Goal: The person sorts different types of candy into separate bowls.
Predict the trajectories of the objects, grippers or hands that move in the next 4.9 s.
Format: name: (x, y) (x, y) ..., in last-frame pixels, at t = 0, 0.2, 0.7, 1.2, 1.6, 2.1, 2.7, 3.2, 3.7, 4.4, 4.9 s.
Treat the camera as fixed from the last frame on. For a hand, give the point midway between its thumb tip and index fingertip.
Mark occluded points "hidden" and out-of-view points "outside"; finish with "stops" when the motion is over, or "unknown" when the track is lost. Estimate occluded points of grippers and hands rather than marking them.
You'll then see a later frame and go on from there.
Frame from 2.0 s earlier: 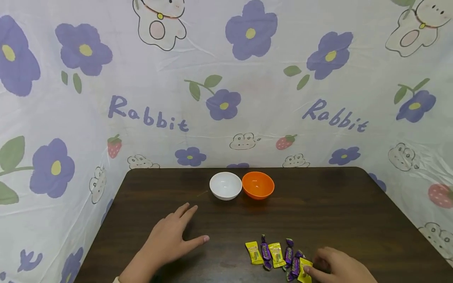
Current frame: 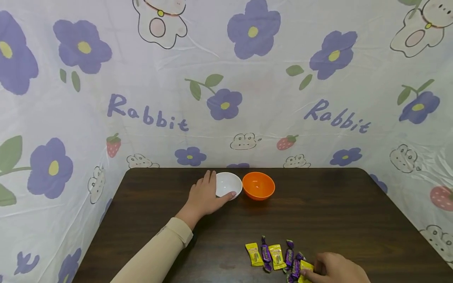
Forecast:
yellow wrapped candy: (306, 271) (306, 271) (305, 268) (306, 267) (307, 266) (308, 266) (309, 262) (305, 256) (295, 239) (271, 217) (252, 198)

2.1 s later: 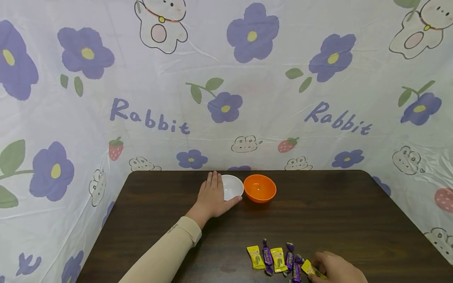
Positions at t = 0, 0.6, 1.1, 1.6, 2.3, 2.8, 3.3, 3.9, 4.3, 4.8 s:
yellow wrapped candy: (310, 269) (311, 266) (307, 259) (296, 241) (271, 219) (253, 200) (240, 184) (227, 195) stops
right hand: (305, 261) (307, 257) (302, 252) (292, 237) (270, 216) (254, 197) (242, 183) (239, 177) (245, 178) (250, 184)

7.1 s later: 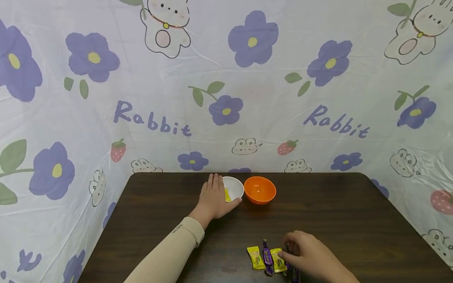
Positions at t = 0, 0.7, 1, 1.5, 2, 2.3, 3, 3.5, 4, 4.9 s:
yellow wrapped candy: (278, 260) (278, 260) (278, 260) (277, 259) (274, 255) (273, 255) (272, 253) (271, 253) (271, 253) (268, 247)
right hand: (278, 242) (281, 254) (281, 256) (279, 255) (276, 254) (274, 252) (271, 249) (268, 247) (268, 246) (266, 240)

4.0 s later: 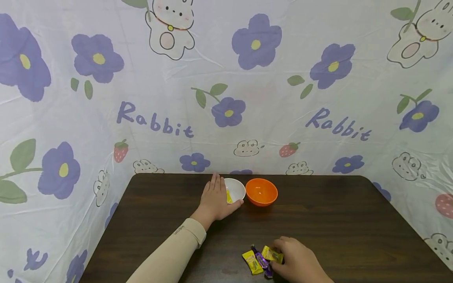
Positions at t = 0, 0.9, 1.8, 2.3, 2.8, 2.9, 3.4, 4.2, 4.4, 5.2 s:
yellow wrapped candy: (273, 255) (269, 249) (259, 234) (250, 221) (254, 207) (256, 204) (254, 193) (250, 190) (247, 190) (243, 189)
right hand: (270, 248) (268, 242) (258, 229) (251, 217) (254, 204) (256, 201) (254, 190) (250, 187) (247, 186) (245, 186)

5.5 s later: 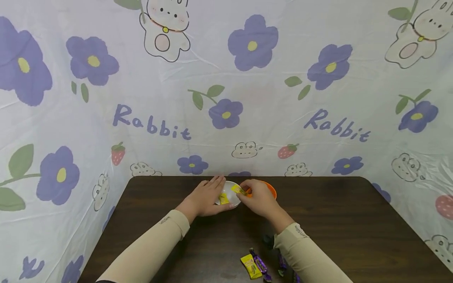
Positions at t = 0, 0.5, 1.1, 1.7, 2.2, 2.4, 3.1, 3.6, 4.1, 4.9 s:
yellow wrapped candy: (239, 190) (230, 201) stops
yellow wrapped candy: (251, 267) (251, 267) (251, 267) (251, 267) (251, 267) (251, 267) (249, 264) (249, 264) (247, 264) (242, 270)
right hand: (241, 187) (248, 189) (259, 224) (261, 243) (258, 252) (258, 256) (255, 260) (251, 260) (250, 260) (243, 263)

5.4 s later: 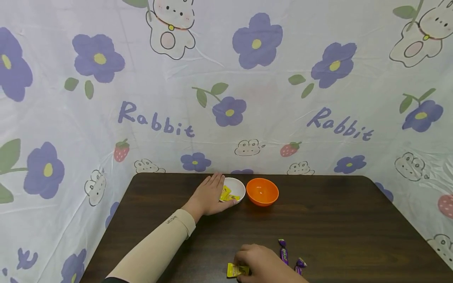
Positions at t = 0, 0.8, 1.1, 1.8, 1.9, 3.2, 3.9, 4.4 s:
yellow wrapped candy: (238, 270) (238, 266) (241, 256) (247, 220) (247, 219) (230, 196) stops
right hand: (239, 262) (239, 259) (241, 248) (248, 217) (248, 215) (239, 184) (257, 190) (273, 204)

